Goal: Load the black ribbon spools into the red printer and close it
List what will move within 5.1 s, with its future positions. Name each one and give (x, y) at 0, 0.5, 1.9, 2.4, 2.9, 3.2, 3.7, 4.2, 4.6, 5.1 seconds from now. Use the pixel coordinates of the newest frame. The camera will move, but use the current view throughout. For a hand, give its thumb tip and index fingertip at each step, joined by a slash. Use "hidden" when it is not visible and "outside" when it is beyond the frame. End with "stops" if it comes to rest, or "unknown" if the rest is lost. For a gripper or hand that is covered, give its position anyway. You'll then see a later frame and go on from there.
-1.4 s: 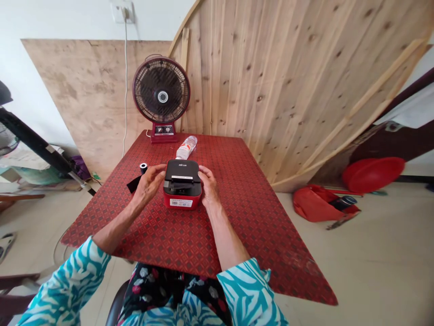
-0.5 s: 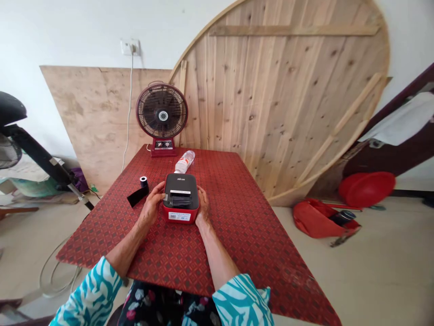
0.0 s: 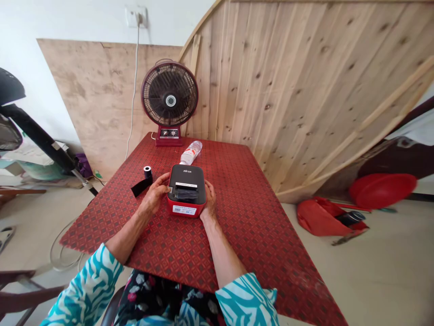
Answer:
black ribbon spool with white core: (148, 174) (148, 174) (148, 174) (148, 174) (148, 174) (148, 174) (149, 174) (186, 180) (191, 178) (197, 176)
left hand: (170, 190)/(172, 174) (170, 189)/(171, 175) (185, 185)/(189, 183) (161, 163)/(164, 155) (161, 167)/(162, 162) (151, 162)/(149, 158) (150, 175)/(148, 170) (180, 183)/(178, 172) (191, 181)/(191, 177) (192, 180)/(193, 179)

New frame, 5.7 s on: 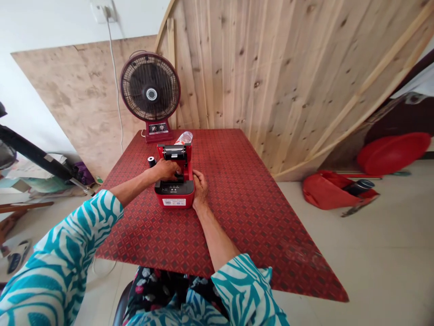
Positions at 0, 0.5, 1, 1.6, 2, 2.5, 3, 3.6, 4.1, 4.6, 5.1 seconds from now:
black ribbon spool with white core: (178, 177) (174, 178) (174, 178) (174, 178) (174, 178) (174, 178) (174, 178) (177, 176) (177, 175) (153, 158) (135, 170)
left hand: (175, 179)/(180, 177) (151, 167)/(156, 163) (150, 159)/(156, 151) (163, 170)/(158, 158) (158, 177)/(162, 168) (159, 184)/(161, 168) (160, 184)/(161, 170) (175, 174)/(181, 174) (175, 177)/(179, 172) (154, 163)/(158, 152) (138, 171)/(138, 165)
right hand: (194, 176)/(191, 171) (195, 172)/(194, 169) (198, 149)/(190, 153) (191, 169)/(192, 163) (195, 175)/(192, 170) (195, 176)/(193, 174) (195, 176)/(192, 174) (194, 176)/(191, 173) (194, 176)/(190, 172) (194, 177)/(192, 173) (195, 178)/(194, 175)

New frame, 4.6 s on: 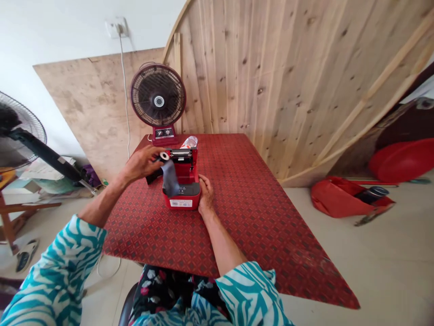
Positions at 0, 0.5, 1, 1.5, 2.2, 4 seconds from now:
black ribbon spool with white core: (162, 159) (143, 172) stops
black ribbon spool with white core: (158, 165) (158, 165) (159, 168) (148, 155) (184, 176) hidden
left hand: (161, 164)/(165, 154) (146, 173)/(146, 167) (156, 169)/(159, 165) (150, 155)/(151, 152) (181, 179)/(183, 174) (180, 199)/(183, 195)
right hand: (200, 179)/(197, 176) (201, 180)/(200, 178) (201, 179)/(199, 177) (200, 177)/(196, 174) (199, 178)/(196, 174) (200, 154)/(196, 154)

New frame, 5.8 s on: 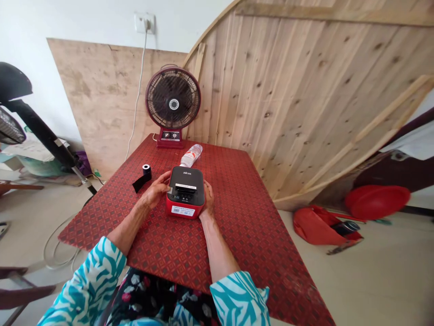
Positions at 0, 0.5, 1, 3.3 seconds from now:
left hand: (169, 190)/(175, 172) (169, 190)/(174, 172) (170, 188)/(174, 171) (146, 175)/(146, 167)

